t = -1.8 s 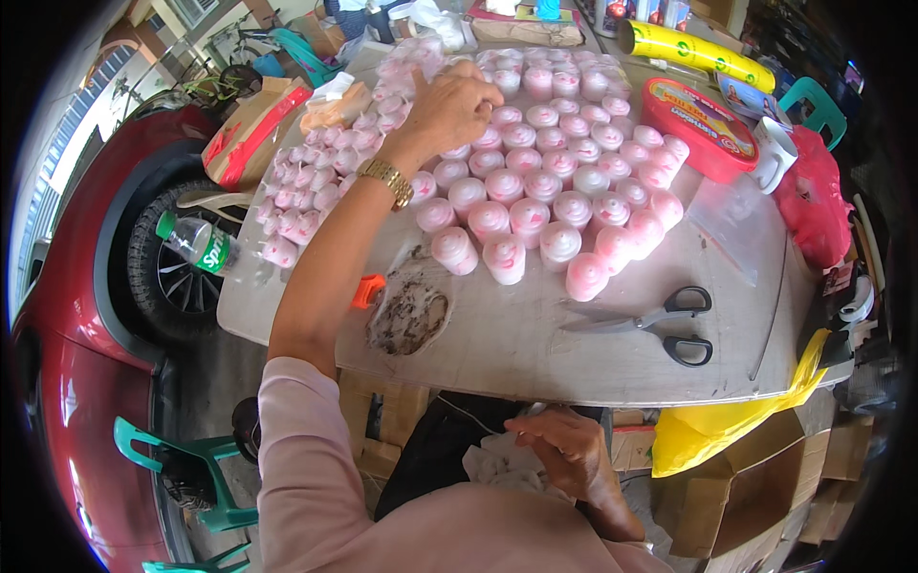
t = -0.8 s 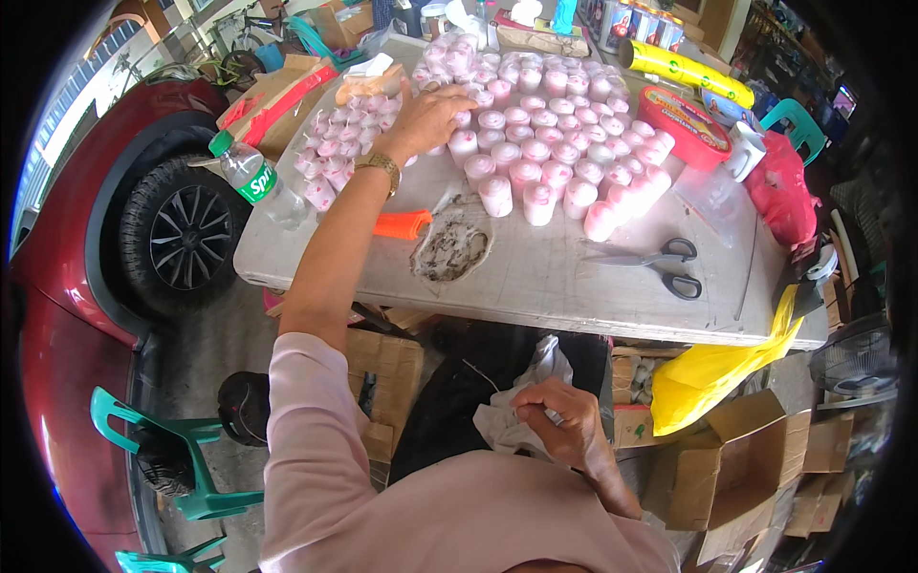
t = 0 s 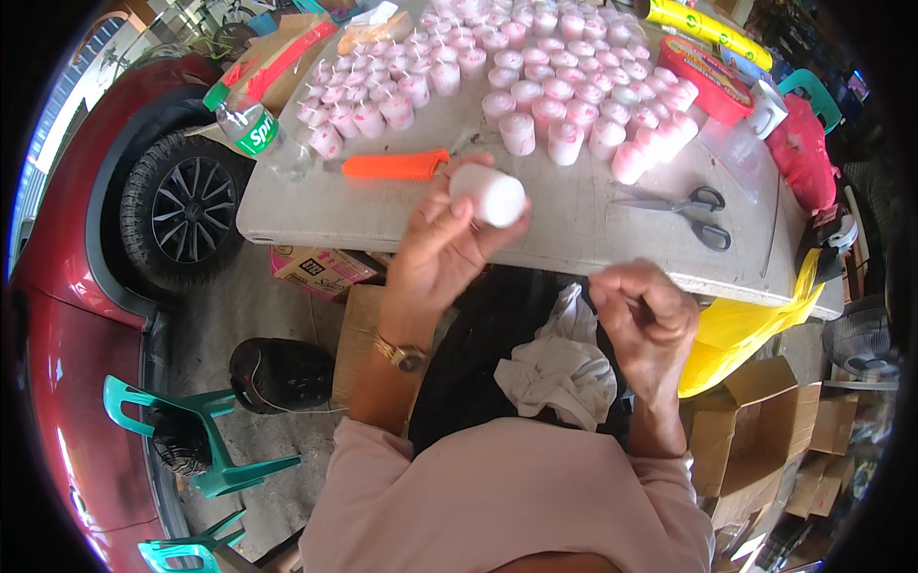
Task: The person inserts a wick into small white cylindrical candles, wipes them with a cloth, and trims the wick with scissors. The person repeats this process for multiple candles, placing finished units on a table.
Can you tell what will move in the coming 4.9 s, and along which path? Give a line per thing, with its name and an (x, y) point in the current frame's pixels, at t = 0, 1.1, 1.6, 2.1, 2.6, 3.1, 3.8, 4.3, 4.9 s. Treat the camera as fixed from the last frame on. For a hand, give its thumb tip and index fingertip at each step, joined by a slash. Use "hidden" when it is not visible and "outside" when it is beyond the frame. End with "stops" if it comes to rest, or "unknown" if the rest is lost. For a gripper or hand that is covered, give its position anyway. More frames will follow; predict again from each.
small white cylindrical candle: (488, 193) (506, 258) (508, 265) (501, 261) (502, 264) (500, 337) (515, 345) hidden hidden
left hand: (460, 196)/(481, 155) (482, 271)/(501, 214) (491, 281)/(498, 220) (493, 281)/(488, 218) (489, 282)/(490, 218) (522, 290)/(539, 310) (528, 286)/(557, 303) (559, 324)/(567, 347) (537, 313)/(532, 306)
right hand: (596, 291)/(597, 280) (562, 283)/(563, 267) (553, 285)/(554, 275) (552, 297)/(548, 276) (547, 291)/(546, 269) (590, 306)/(580, 225) (656, 339)/(629, 339) (556, 306)/(551, 299) (547, 320)/(545, 308)

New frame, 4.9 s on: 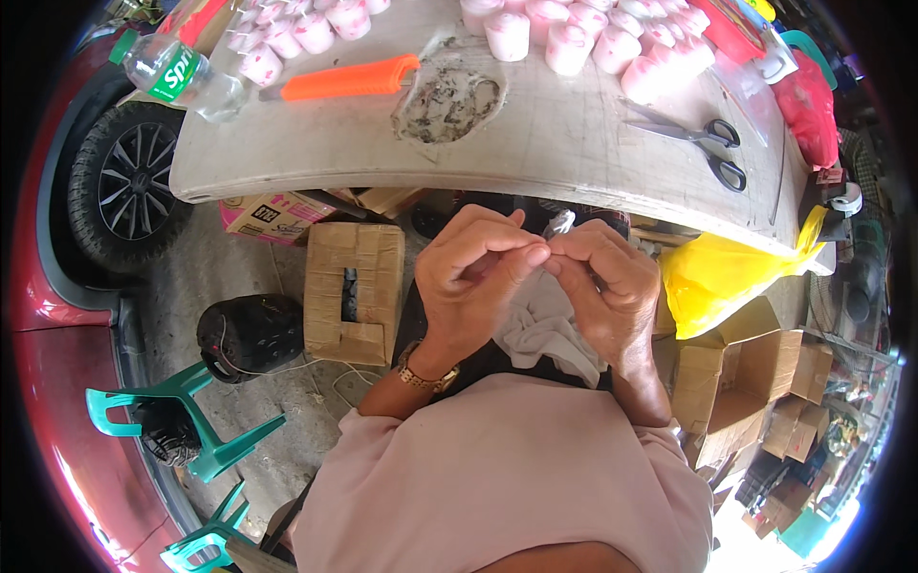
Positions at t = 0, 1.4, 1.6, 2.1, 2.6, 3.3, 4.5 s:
small white cylindrical candle: hidden (490, 228) (474, 221) (475, 223) (482, 225) (473, 220) (515, 250)
thin white wick string: hidden hidden hidden (512, 242) (517, 241) (524, 240) (495, 219)
left hand: (541, 247)/(534, 239) (458, 213)/(466, 166) (453, 220)/(449, 168) (460, 225)/(445, 169) (466, 227)/(450, 170) (464, 226)/(442, 168) (524, 265)/(498, 157)
right hand: (551, 255)/(550, 241) (525, 250)/(532, 239) (529, 250)/(523, 238) (523, 249)/(527, 239) (524, 245)/(522, 234) (534, 253)/(536, 235) (549, 224)/(552, 216)

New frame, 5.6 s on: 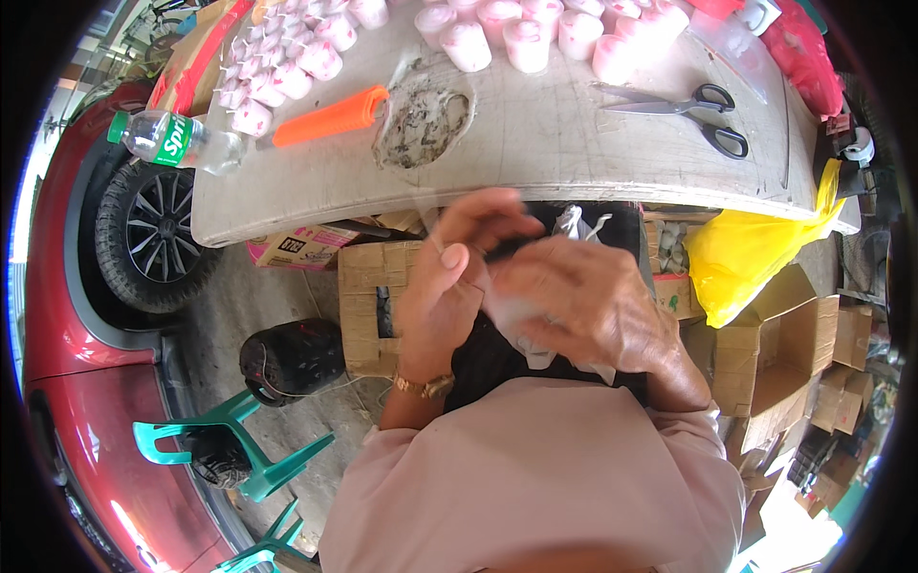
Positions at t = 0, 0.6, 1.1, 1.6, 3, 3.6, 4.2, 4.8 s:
small white cylindrical candle: (509, 308) (520, 314) (510, 323) (513, 326) hidden hidden hidden hidden
thin white wick string: hidden (508, 250) (563, 259) (553, 267) (519, 269) (518, 260) (541, 273) (573, 263)
left hand: (465, 245)/(526, 219) (526, 253)/(558, 238) (542, 281)/(565, 269) (540, 278)/(566, 263) (547, 259)/(539, 251) (546, 261)/(543, 252) (551, 280)/(562, 260) (549, 275)/(554, 258)
right hand: (529, 327)/(507, 288) (560, 314)/(549, 289) (594, 249)/(595, 242) (564, 270)/(574, 267) (566, 251)/(566, 240) (565, 253)/(565, 244) (578, 256)/(582, 253) (602, 255)/(600, 248)

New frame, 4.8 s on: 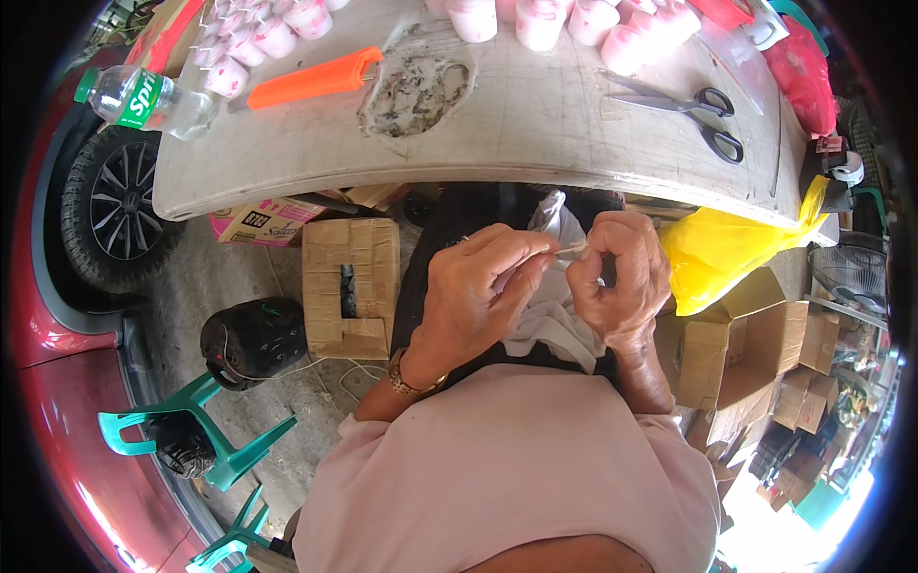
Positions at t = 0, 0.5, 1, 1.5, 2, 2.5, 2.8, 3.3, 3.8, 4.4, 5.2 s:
thin white wick string: (565, 251) (559, 245) (554, 244) (570, 241) (587, 238) (533, 185) (535, 201) (529, 209) (540, 183) (413, 127) (603, 97)
white wiping cloth: (552, 312) (552, 312) (552, 312) (552, 312) (552, 312) (552, 312) (552, 312) (594, 296) (619, 414) hidden hidden
left hand: (538, 262)/(545, 244) (530, 254)/(532, 245) (522, 246)/(518, 242) (538, 266)/(539, 243) (530, 292)/(557, 245) (495, 241)/(509, 242) (533, 248)/(515, 243) (560, 294)/(540, 268) (543, 238)/(542, 236) (471, 177)/(477, 177) (699, 182)/(675, 172)
right hand: (593, 244)/(596, 237) (567, 252)/(575, 230) (582, 249)/(587, 237) (554, 264)/(558, 237) (657, 193)/(643, 187) (669, 215)/(671, 206) (599, 259)/(600, 253) (594, 277)/(598, 273) (577, 291)/(575, 280) (674, 255)/(662, 251) (630, 321)/(620, 301)

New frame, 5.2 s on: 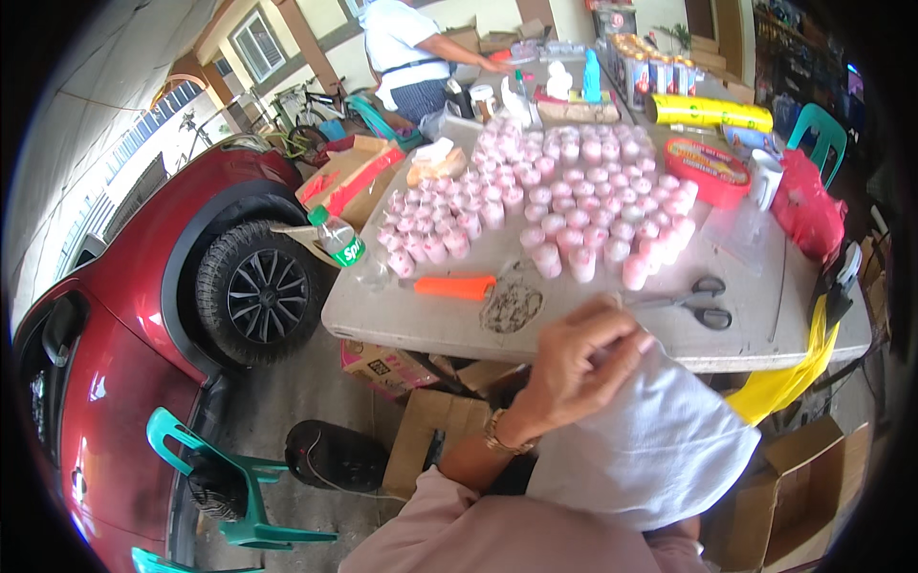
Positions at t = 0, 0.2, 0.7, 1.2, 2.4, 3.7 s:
small white cylindrical candle: hidden hidden (559, 431) (555, 447) (556, 430) (545, 407)
thin white wick string: (605, 309) (625, 305) (598, 339) (562, 338) (536, 370) (625, 346)
white wiping cloth: (645, 441) (601, 472) (609, 415) (553, 414) (567, 419) (595, 417)
left hand: (636, 344)/(627, 342) (657, 375)/(648, 369) (591, 397)/(592, 430) (577, 422)/(594, 408) (576, 435)/(584, 388) (572, 400)/(565, 392)
right hand: (623, 446)/(623, 438) (602, 437)/(597, 432) (624, 411)/(597, 407) (600, 418)/(568, 427) (600, 411)/(586, 404) (632, 420)/(602, 411)

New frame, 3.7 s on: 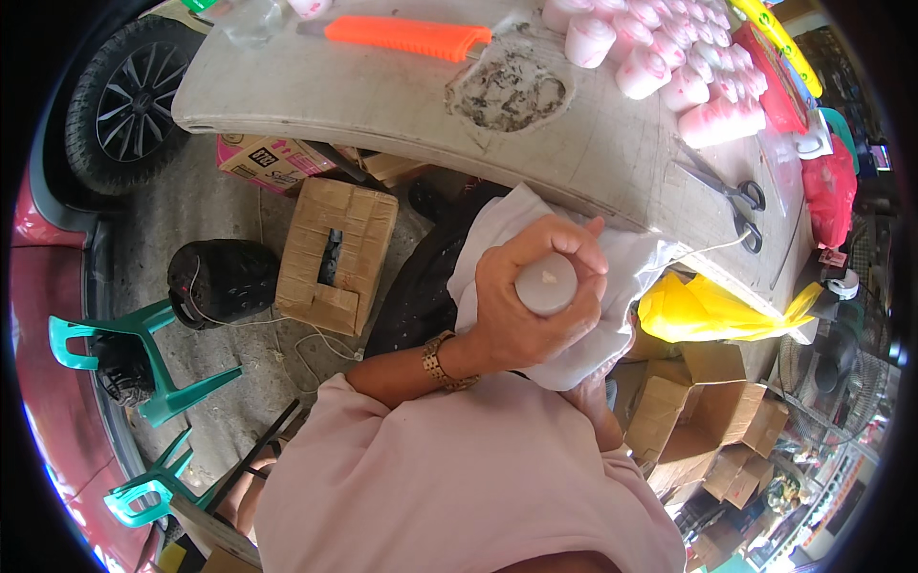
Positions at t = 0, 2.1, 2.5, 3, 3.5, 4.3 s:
small white cylindrical candle: (546, 284) (528, 269) (551, 281) (555, 273) (568, 285) (567, 274)
thin white wick string: (709, 249) (629, 289) (660, 275) hidden hidden hidden
white wiping cloth: (588, 294) (572, 303) (570, 321) stops
black-handled scissors: (726, 195) (726, 195) (726, 195) (711, 198) (747, 315) (774, 436)
left hand: (592, 285)/(591, 273) (568, 288)/(573, 265) (541, 268)/(567, 263) (570, 279)/(583, 230) (590, 300)/(582, 273) (585, 262)/(575, 255)
right hand: (610, 295)/(572, 266) (578, 308)/(567, 276) (673, 319)/(671, 300) (694, 258)/(727, 204) (751, 318)/(739, 292) (715, 341)/(733, 321)

